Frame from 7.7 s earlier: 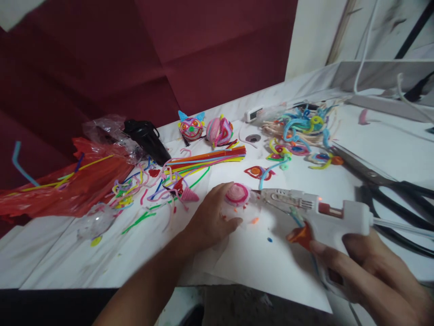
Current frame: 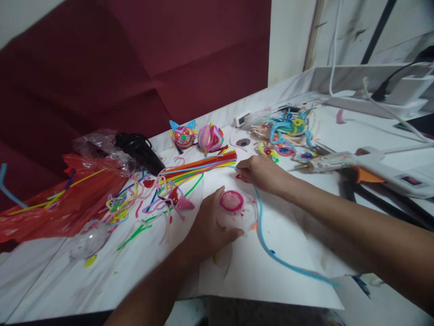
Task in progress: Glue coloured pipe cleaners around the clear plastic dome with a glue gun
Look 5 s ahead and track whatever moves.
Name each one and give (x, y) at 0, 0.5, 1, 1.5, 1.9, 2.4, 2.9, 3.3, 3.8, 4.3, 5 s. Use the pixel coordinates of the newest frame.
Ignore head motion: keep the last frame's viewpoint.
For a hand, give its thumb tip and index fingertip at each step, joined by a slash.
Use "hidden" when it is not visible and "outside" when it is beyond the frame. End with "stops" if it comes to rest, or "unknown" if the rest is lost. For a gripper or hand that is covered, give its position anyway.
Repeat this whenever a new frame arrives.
long light blue pipe cleaner: (266, 247) (280, 256) (283, 261) (285, 265) (286, 265) (284, 265) (286, 265) (286, 265) (280, 275) (248, 210) (244, 229)
left hand: (242, 233)/(223, 189) (240, 230)/(224, 189) (244, 232)/(227, 188) (248, 233)/(228, 187) (248, 234)/(231, 187) (248, 236)/(235, 192) (233, 230)/(245, 192) (232, 230)/(246, 198) stops
right hand: (240, 172)/(243, 180) (262, 198)/(257, 202) (257, 202)/(252, 207) (259, 202)/(249, 204) (259, 205)/(248, 205) (258, 208)/(248, 206) (257, 205)/(247, 203) (257, 206)/(247, 205) (252, 214)/(248, 215) (255, 225)/(249, 224) (242, 236)/(240, 231)

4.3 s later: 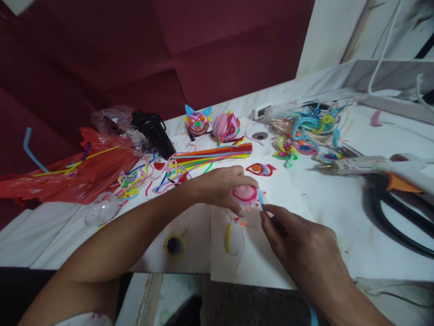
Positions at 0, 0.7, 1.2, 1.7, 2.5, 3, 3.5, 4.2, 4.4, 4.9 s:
long light blue pipe cleaner: (262, 200) (254, 218) (248, 213) (243, 219) (235, 219) (217, 228) (198, 239) (216, 249) stops
white paper sheet: (258, 249) (258, 249) (258, 249) (258, 249) (258, 249) (258, 249) (258, 249) (269, 245) (271, 251) (283, 253)
left hand: (241, 216)/(258, 190) (243, 216)/(258, 190) (243, 215)/(257, 192) (249, 210)/(255, 198) (242, 208)/(253, 195) (240, 210)/(255, 197) (239, 208)/(253, 196) (239, 209)/(251, 200) (243, 211)/(252, 203) (244, 213)/(254, 194)
right hand: (269, 215)/(261, 213) (254, 223)/(251, 220) (262, 232)/(246, 215) (265, 244)/(245, 219) (236, 243)/(226, 227) unknown

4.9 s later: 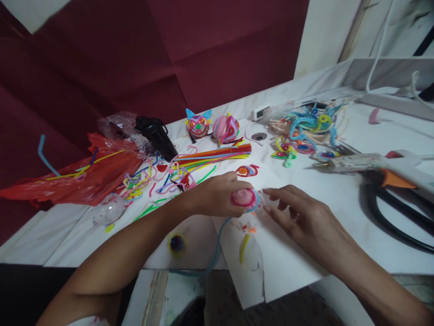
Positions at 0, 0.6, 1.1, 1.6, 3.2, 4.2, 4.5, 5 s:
left hand: (243, 211)/(252, 193) (242, 210)/(252, 195) (245, 211)/(247, 194) (241, 213)/(243, 195) (240, 221)/(243, 188) (235, 219)/(250, 193) (236, 219)/(248, 197) (237, 218)/(249, 198)
right hand: (268, 206)/(262, 195) (261, 200)/(255, 203) (261, 200)/(256, 203) (261, 199)/(258, 203) (258, 196)/(255, 203) (256, 197)/(250, 197) (257, 196)/(253, 198) (256, 196)/(255, 204)

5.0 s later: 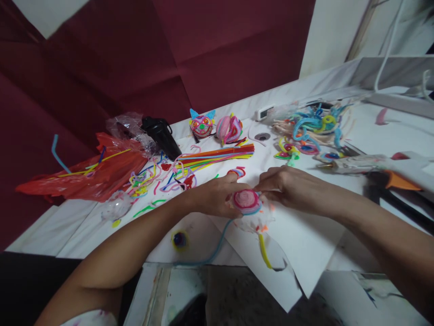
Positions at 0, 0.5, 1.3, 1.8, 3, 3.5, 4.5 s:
clear plastic dome with pink rings: (249, 207) (248, 206) (248, 197) (253, 192) (252, 198) (253, 202) (254, 203)
long light blue pipe cleaner: (220, 244) (220, 245) (231, 249) (238, 246) (254, 249) (268, 261) (269, 261)
white paper sheet: (292, 237) (292, 237) (274, 231) (275, 184) (280, 188) stops
left hand: (239, 216)/(250, 197) (237, 214)/(251, 198) (247, 207)/(245, 187) (258, 201)/(244, 186) (258, 210)/(248, 192) (252, 209)/(245, 193) (251, 210)/(262, 189)
right hand: (258, 195)/(256, 203) (265, 198)/(255, 199) (269, 205)/(252, 172) (269, 215)/(256, 206) (269, 212)/(261, 200) (271, 210)/(263, 203) (273, 214)/(265, 201)

